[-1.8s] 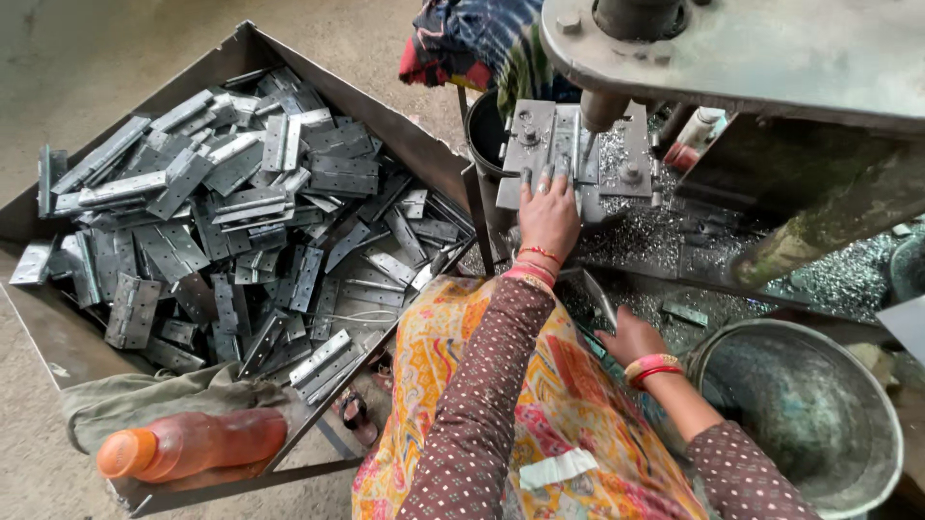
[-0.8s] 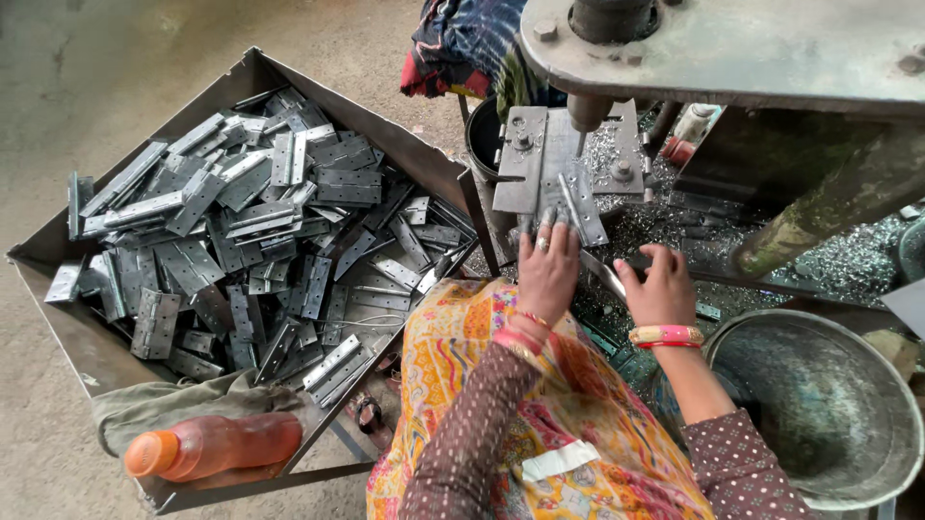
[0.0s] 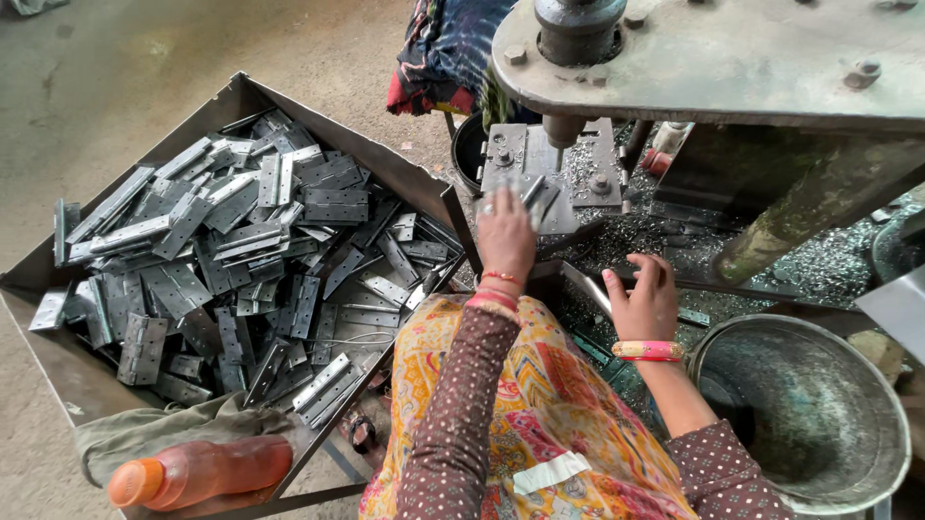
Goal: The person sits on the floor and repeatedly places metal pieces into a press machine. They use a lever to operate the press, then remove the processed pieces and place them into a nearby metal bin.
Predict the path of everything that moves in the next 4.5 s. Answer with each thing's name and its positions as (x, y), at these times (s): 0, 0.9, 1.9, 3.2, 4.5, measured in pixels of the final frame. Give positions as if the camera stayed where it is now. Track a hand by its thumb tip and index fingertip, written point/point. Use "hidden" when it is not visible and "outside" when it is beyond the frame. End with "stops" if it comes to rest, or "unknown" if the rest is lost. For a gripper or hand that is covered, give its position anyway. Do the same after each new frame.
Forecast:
metal press lever: (590, 290) (588, 296) (590, 300) (609, 288) (593, 288)
steel hinge: (538, 202) (545, 196) (546, 158) (544, 133) (544, 133)
steel hinge: (397, 259) (397, 259) (397, 259) (379, 265) (548, 219)
left hand: (530, 212)/(519, 189) (537, 225)/(537, 212) (544, 217)/(546, 205) (400, 256)/(375, 229) (567, 249)/(550, 232)
right hand: (606, 273)/(634, 260) (584, 332)/(614, 310) (586, 337)/(612, 326) (603, 318)/(640, 311) (587, 321)/(618, 304)

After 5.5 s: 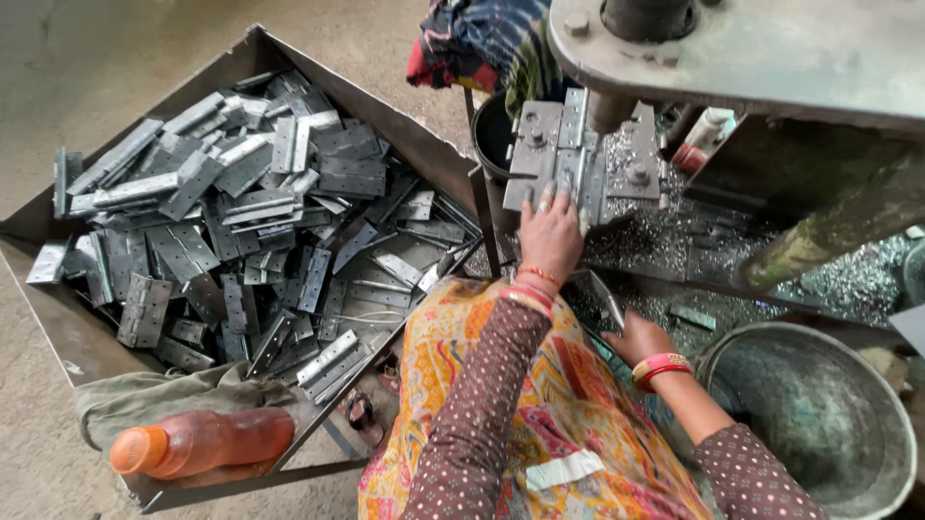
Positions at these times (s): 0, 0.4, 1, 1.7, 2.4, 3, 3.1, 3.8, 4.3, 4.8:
steel hinge: (577, 185) (580, 159) (575, 161) (581, 147) (583, 199) (568, 203) (576, 192) (578, 179) (573, 168) (577, 165)
left hand: (571, 220)/(571, 208) (573, 198)/(570, 186) (571, 199)/(571, 183) (570, 188)/(573, 182) (589, 224)/(585, 222) (572, 224)/(559, 202) (573, 232)/(567, 210) (569, 215)/(567, 200) (569, 209)/(563, 198) (572, 207)/(569, 195)
right hand: (602, 336)/(626, 328) (607, 330)/(630, 328) (600, 340)/(620, 334) (607, 326)/(634, 318) (637, 275)/(670, 261) (637, 275)/(668, 263) (633, 274)/(662, 265) (603, 327)/(632, 312) (600, 323)/(628, 305) (607, 324)/(635, 310)

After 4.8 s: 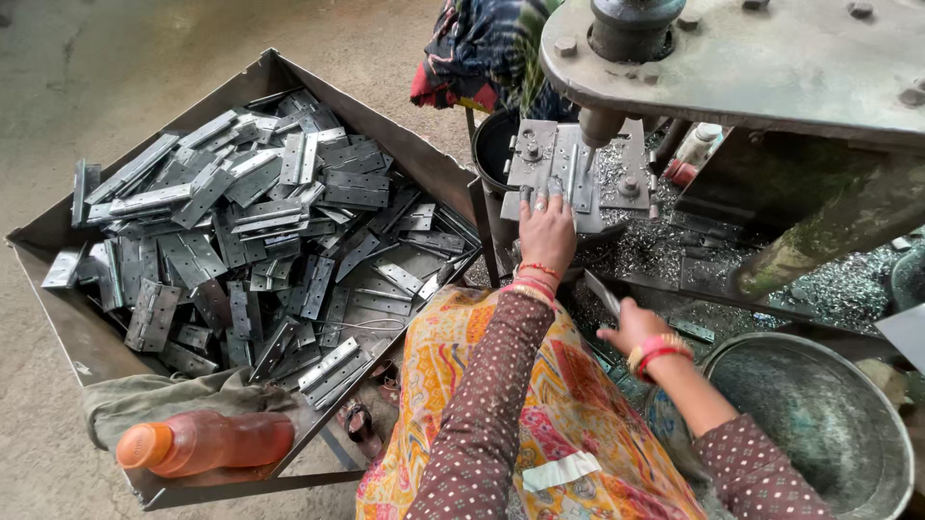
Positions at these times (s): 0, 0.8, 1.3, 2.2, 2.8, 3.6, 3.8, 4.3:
metal press lever: (603, 293) (602, 313) (616, 300) (622, 296) (620, 297) (610, 299) (607, 298) (605, 292)
steel hinge: (571, 173) (574, 147) stops
steel hinge: (400, 279) (400, 279) (376, 269) (377, 266) (373, 274) (472, 152) (564, 198) (567, 218)
left hand: (567, 213)/(564, 202) (565, 194)/(566, 187) (431, 234)/(424, 224) (386, 260)/(362, 258) (382, 269)/(372, 258) (468, 188)/(459, 163) (533, 214)/(537, 176) (576, 255)/(561, 230)
right hand: (602, 329)/(629, 315) (600, 343)/(624, 334) (612, 333)/(648, 327) (615, 326)/(650, 327) (612, 325)/(648, 323) (606, 329)/(637, 327) (603, 327)/(632, 323) (600, 324)/(631, 317)

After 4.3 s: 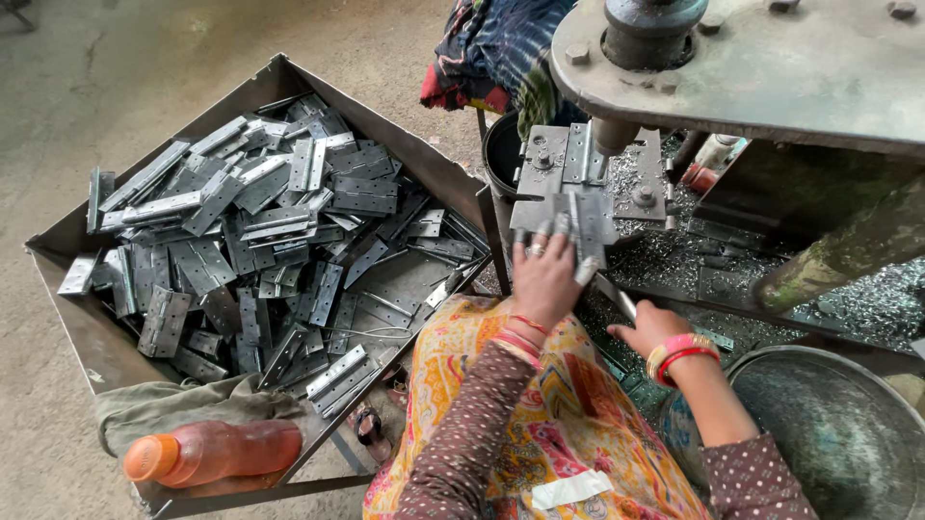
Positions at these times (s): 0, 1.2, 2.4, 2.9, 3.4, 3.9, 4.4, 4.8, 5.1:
metal press lever: (616, 296) (617, 320) (614, 310) (635, 300) (622, 299) (625, 304) (615, 312) (613, 294) (619, 307)
steel hinge: (575, 224) (585, 182) (583, 150) (597, 227) (557, 192) (590, 214) (584, 191) (583, 177) (584, 183)
left hand: (585, 261)/(570, 234) (577, 217)/(576, 201) (572, 192)/(573, 187) (589, 255)/(590, 242) (598, 216)/(597, 204) (600, 243)/(580, 228) (572, 232)/(572, 218) (577, 208)/(573, 195) (577, 223)/(577, 212)
right hand: (611, 330)/(643, 322) (615, 351)/(637, 348) (609, 339)/(634, 337) (654, 277)/(680, 270) (649, 285)/(679, 275) (643, 292)/(666, 286) (616, 351)/(636, 338) (611, 334)/(639, 322) (615, 340)/(643, 332)

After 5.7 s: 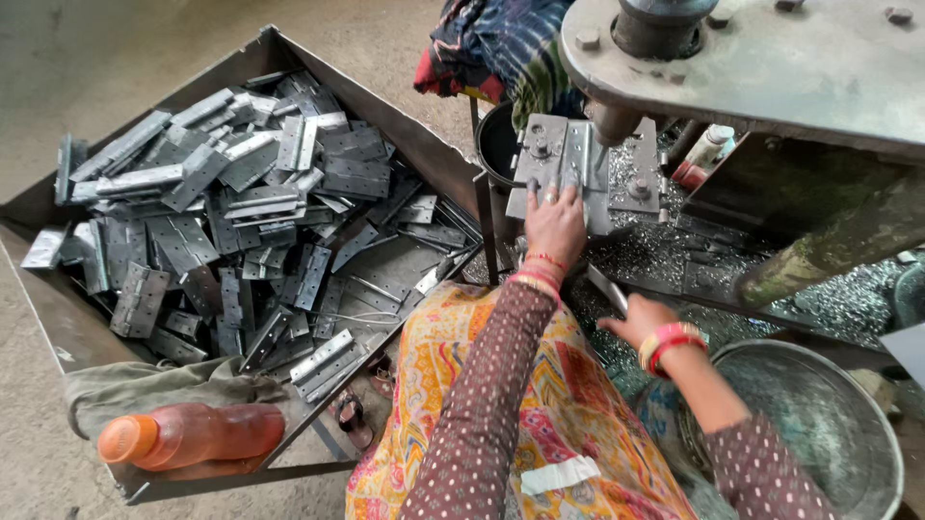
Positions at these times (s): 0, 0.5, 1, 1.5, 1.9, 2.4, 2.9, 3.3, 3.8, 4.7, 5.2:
metal press lever: (607, 287) (619, 298) (636, 296) (636, 294) (635, 295) (619, 300) (606, 301) (608, 283) (609, 298) (603, 308) (606, 295)
steel hinge: (584, 156) (580, 133) (580, 133) (580, 133) (580, 133) (580, 133) (580, 133) (580, 133) hidden hidden hidden
steel hinge: (374, 292) (374, 292) (374, 292) (374, 292) (374, 272) (360, 256) (561, 210) (574, 205) (578, 174) (575, 152) (578, 141)
left hand: (575, 209)/(576, 205) (563, 202)/(570, 181) (367, 261)/(358, 249) (383, 251)/(366, 235) (374, 236)/(350, 227) (383, 245)/(372, 240) (542, 218)/(522, 204) (587, 228)/(573, 218) (571, 218)/(571, 207) (579, 193)/(575, 178) (573, 183)/(573, 173)
right hand: (605, 325)/(636, 315) (612, 331)/(637, 328) (631, 327)/(661, 330) (629, 324)/(659, 328) (627, 323)/(657, 328) (614, 327)/(641, 329) (603, 333)/(630, 334) (604, 312)/(634, 307) (605, 334)/(628, 331) (601, 336)/(623, 330) (602, 327)/(629, 318)

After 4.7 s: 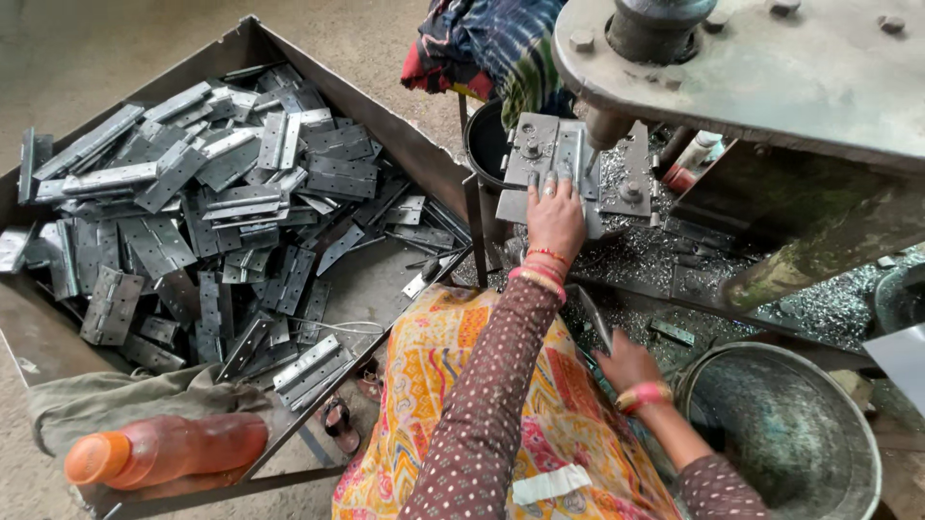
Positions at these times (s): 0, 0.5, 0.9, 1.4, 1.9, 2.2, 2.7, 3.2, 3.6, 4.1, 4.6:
metal press lever: (594, 318) (598, 304) (594, 290) (598, 301) (609, 304) (601, 304) (604, 295) (592, 313) (597, 286) (597, 289) (601, 300)
steel hinge: (577, 160) (578, 149) (575, 155) (575, 151) (579, 221) (596, 200) (564, 201) (569, 190) (572, 180) (575, 174) (580, 162)
left hand: (574, 201)/(571, 185) (569, 190)/(569, 180) (564, 187)/(564, 182) (566, 187)/(565, 182) (568, 253)/(572, 236) (590, 216)/(586, 217) (571, 232)/(553, 203) (568, 225)/(565, 210) (567, 219)/(565, 205) stops
right hand: (592, 346)/(614, 341) (593, 337)/(620, 328) (593, 331)/(620, 318) (590, 330)/(620, 327) (624, 286)/(652, 279) (622, 292)/(648, 285) (601, 308)/(623, 307) (592, 341)/(612, 336) (595, 325)/(624, 316) (596, 328)/(626, 317) (596, 335)/(624, 323)

